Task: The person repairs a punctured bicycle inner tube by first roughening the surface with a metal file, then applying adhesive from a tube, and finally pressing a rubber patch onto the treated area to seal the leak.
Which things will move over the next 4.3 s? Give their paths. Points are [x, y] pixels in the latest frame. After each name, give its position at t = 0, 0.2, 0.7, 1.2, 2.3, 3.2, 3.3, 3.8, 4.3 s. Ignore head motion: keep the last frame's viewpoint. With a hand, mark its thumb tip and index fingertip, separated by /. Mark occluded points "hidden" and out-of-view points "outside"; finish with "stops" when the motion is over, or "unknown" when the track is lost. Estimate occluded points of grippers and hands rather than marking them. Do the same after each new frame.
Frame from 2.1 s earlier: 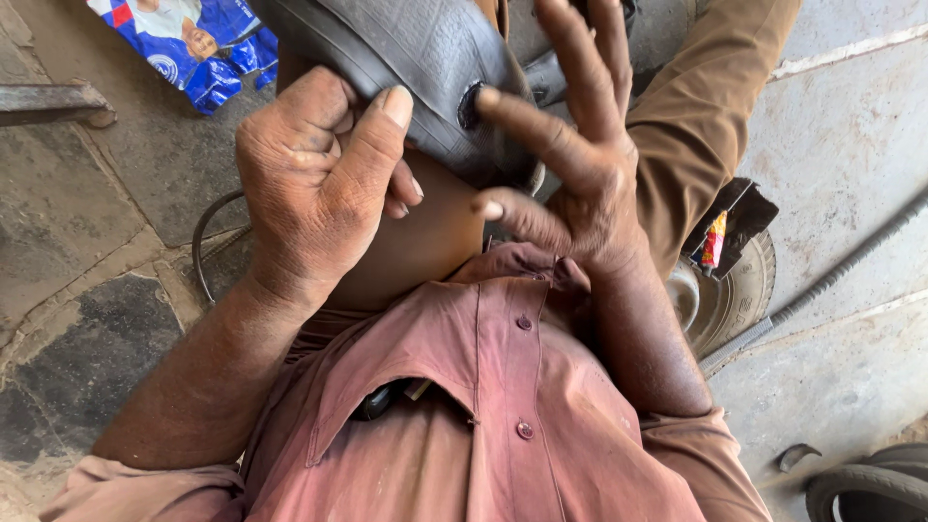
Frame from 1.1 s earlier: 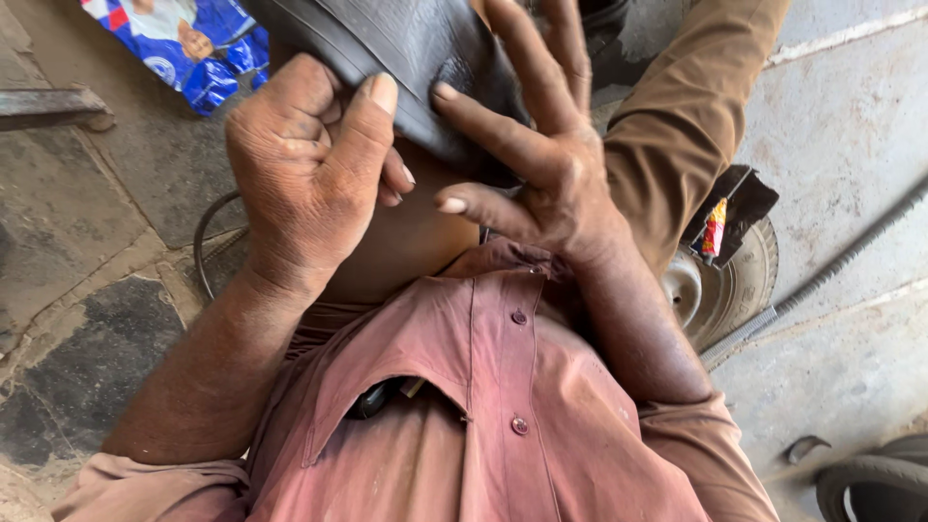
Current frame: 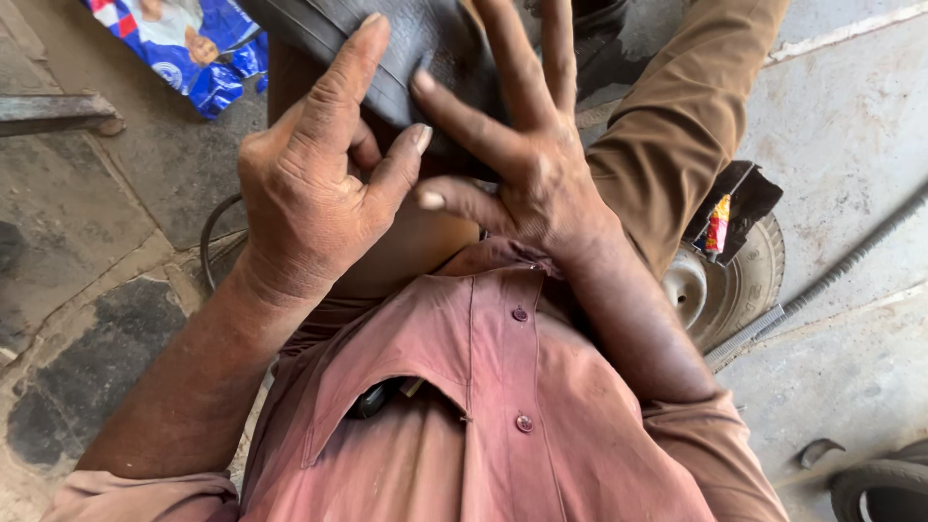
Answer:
red and yellow adhesive tube: [718, 225] [718, 225] [718, 225] [718, 225] [718, 225] [832, 154] [837, 146] [857, 160] [830, 124]
small black cap: [712, 257] [712, 257] [712, 257] [712, 257] hidden hidden hidden [693, 157] [671, 155]
left hand: [422, 124]/[360, 29] [418, 127]/[354, 28] [412, 129]/[354, 31] [417, 122]/[353, 23] [571, 211]/[540, 197] [652, 214]/[654, 164] [656, 197]/[659, 155] [652, 169]/[648, 145] [634, 166]/[637, 138]
right hand: [424, 195]/[431, 74] [435, 184]/[441, 71] [434, 190]/[437, 81] [435, 187]/[454, 76] [720, 185]/[729, 188] [730, 178]/[751, 121] [708, 169]/[735, 112] [731, 162]/[734, 134] [752, 135]/[748, 103]

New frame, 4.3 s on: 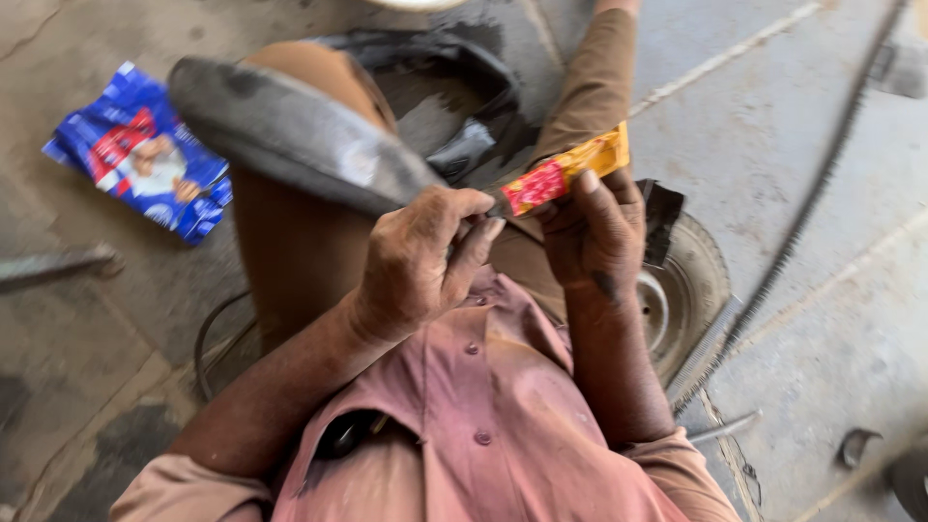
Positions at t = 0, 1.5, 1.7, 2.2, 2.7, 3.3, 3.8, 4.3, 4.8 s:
red and yellow adhesive tube: [566, 170] [402, 148] [395, 153] [396, 155] [384, 152] [388, 154] [386, 154] [439, 159] [456, 184]
small black cap: [494, 207] [315, 253] [317, 251] [324, 252] [323, 247] [330, 245] [329, 246] [350, 246] [406, 232]
left hand: [499, 217]/[487, 199] [330, 254]/[317, 248] [330, 252]/[318, 246] [333, 251]/[320, 244] [333, 249]/[320, 243] [338, 250]/[322, 244] [336, 250]/[323, 244] [344, 253]/[343, 248] [399, 242]/[395, 240]
right hand: [593, 174]/[584, 153] [428, 145]/[441, 111] [424, 149]/[436, 109] [422, 147]/[433, 112] [420, 144]/[430, 112] [414, 147]/[427, 116] [420, 140]/[431, 106] [481, 142]/[468, 129] [492, 177]/[477, 167]

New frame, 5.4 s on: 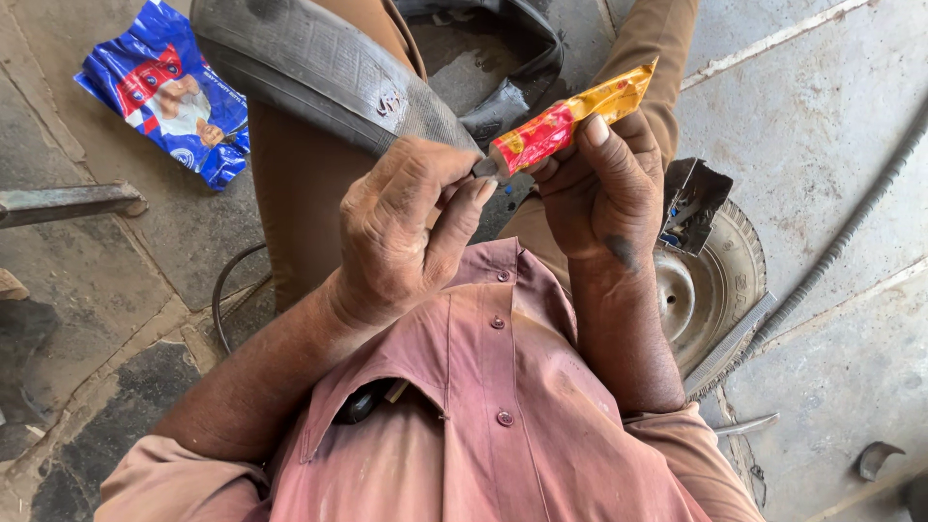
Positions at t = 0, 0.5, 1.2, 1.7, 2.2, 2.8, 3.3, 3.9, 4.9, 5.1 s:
red and yellow adhesive tube: [574, 117] [762, 131] [710, 183] [684, 209] stops
small black cap: [484, 168] hidden hidden [681, 242] stops
left hand: [489, 179]/[474, 165] [401, 168]/[374, 137] [401, 189]/[328, 88] [403, 195]/[325, 91] [407, 190]/[326, 81] [411, 179]/[322, 69] [409, 181]/[322, 64] [415, 185]/[324, 66] [407, 180]/[327, 62] [420, 178]/[327, 60]
right hand: [603, 127]/[591, 118] [792, 116]/[781, 97] [595, 158]/[610, 114] [426, 226]/[418, 115] [420, 227]/[401, 120] [402, 221]/[389, 118] [400, 203]/[390, 111] [401, 197]/[392, 105] [408, 199]/[400, 115] [408, 186]/[408, 99]

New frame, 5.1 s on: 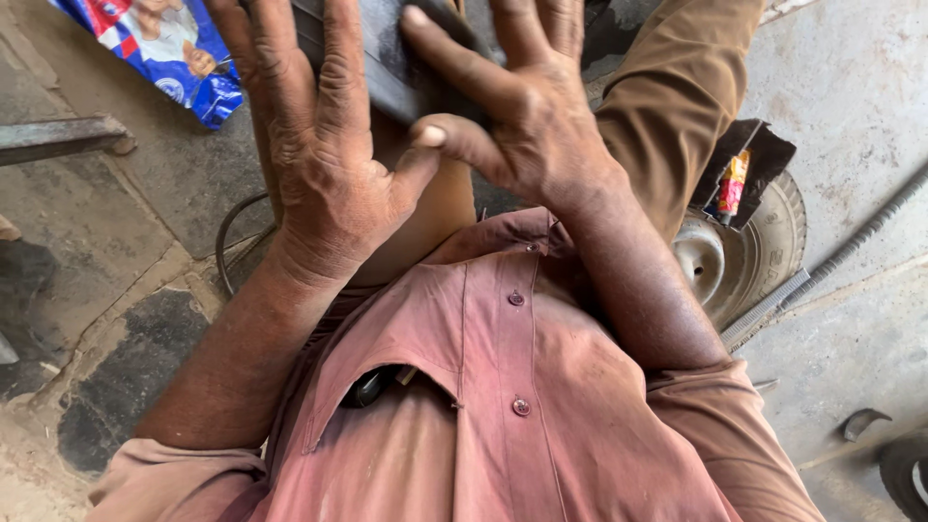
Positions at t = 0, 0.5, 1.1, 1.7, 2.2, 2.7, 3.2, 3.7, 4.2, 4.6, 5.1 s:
red and yellow adhesive tube: [734, 183] [734, 183] [734, 183] [734, 183] [734, 183] [734, 183] [722, 154] [691, 147] [674, 128] [918, 137] [736, 140]
small black cap: [725, 219] [725, 219] [725, 219] [725, 219] [725, 219] [725, 219] [707, 213] [660, 245] hidden hidden hidden
broken black plastic box: [745, 171] [745, 171] [745, 171] [745, 171] [745, 171] [724, 160] [735, 144] [682, 145] [658, 132] [673, 142] [668, 155]
left hand: [442, 140]/outside [436, 136]/outside [436, 136]/outside [419, 132]/outside [491, 139]/[480, 50] [621, 183]/[628, 154] [624, 158]/[604, 118] [606, 107]/[584, 84] [595, 125]/[571, 97] [600, 116]/[586, 87] [597, 134]/[597, 91]
right hand: [429, 150]/[429, 44] [422, 168]/[414, 56] [412, 171]/[400, 55] [419, 150]/[419, 47] [756, 156]/[765, 157] [726, 194]/[730, 196] [735, 190]/[737, 187] [685, 188]/[696, 172] [611, 209]/[654, 192] [812, 219]/[818, 209] [712, 168]/[720, 179]

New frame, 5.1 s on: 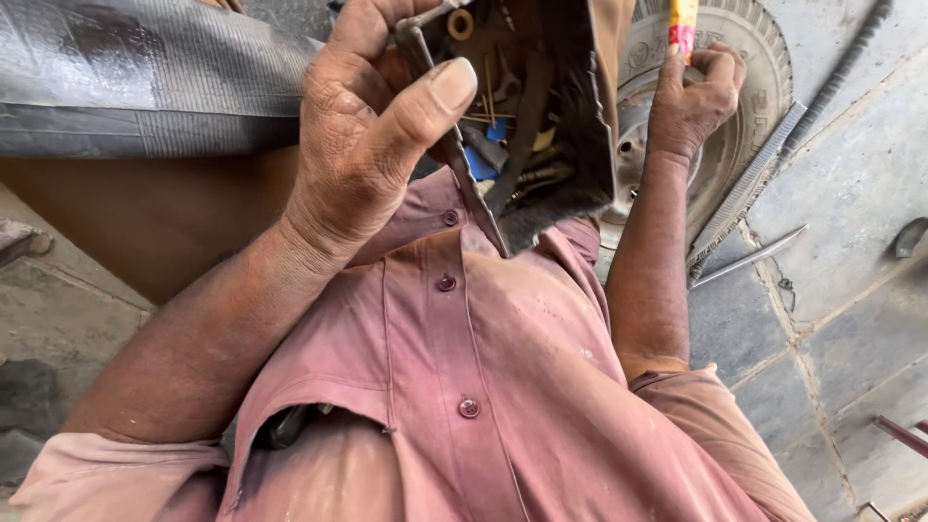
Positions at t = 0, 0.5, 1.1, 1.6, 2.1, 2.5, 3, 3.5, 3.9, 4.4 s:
red and yellow adhesive tube: [683, 20] [641, 32] stops
broken black plastic box: [519, 113] [524, 138] [477, 130] [468, 134] [472, 137] [481, 149] [464, 140] [471, 140] [464, 145] [458, 140]
left hand: [453, 82]/[451, 12] [457, 102]/[456, 68] [469, 103]/[465, 79] [476, 110]/[467, 62] [474, 114]/[462, 64] [469, 115]/[461, 79] [473, 128]/[467, 61] [483, 124]/[466, 71] [474, 115]/[465, 81] [471, 112]/[463, 71]
right hand: [679, 50]/[690, 62] [689, 23]/[717, 13] [526, 178]/[515, 151] [517, 150]/[494, 113] [529, 143]/[510, 136] [550, 150]/[542, 125] [537, 155]/[506, 120] [546, 117]/[537, 105] [531, 149]/[526, 133] [540, 156]/[508, 128]

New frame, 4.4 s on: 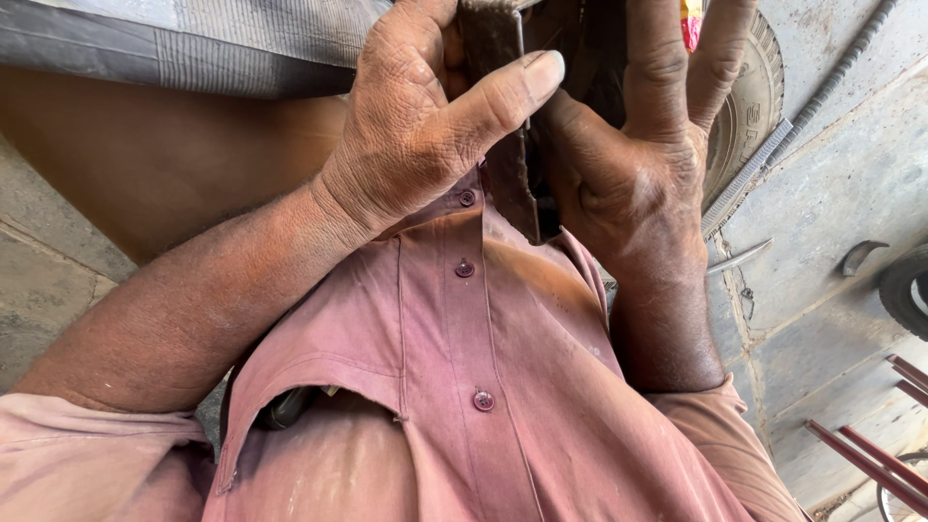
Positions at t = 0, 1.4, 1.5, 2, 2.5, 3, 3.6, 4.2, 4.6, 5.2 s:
red and yellow adhesive tube: [692, 20] [692, 20] [692, 20] [681, 38] [739, 23] [569, 76] [691, 80] [703, 88] [707, 116] [707, 116]
small black cap: [683, 79] [683, 79] [683, 79] [658, 108] [630, 139] [601, 172] [670, 158] [684, 133] [687, 156] [687, 156]
broken black plastic box: [554, 90] [549, 102] [545, 101] [546, 107] [546, 97] [548, 91] [673, 79] [701, 79] [708, 106] [708, 106]
small rubber patch: hidden hidden hidden hidden hidden [633, 96] hidden hidden hidden [307, 231]
left hand: [546, 74]/[537, 34] [530, 72]/[518, 39] [528, 71]/[516, 37] [523, 70]/[515, 52] [520, 52]/[511, 39] [514, 51]/[508, 38] [534, 46]/[520, 19] [537, 61]/[518, 50] [546, 83]/[527, 103] [606, 358]/[643, 333]
right hand: [574, 143]/[547, 111] [739, 22]/[716, 42] [736, 22]/[715, 42] [654, 59]/[686, 54] [733, 109]/[735, 88] [608, 112]/[632, 86] [714, 86]/[705, 102] [718, 104]/[710, 118] [792, 108]/[796, 92] [339, 235]/[303, 214]

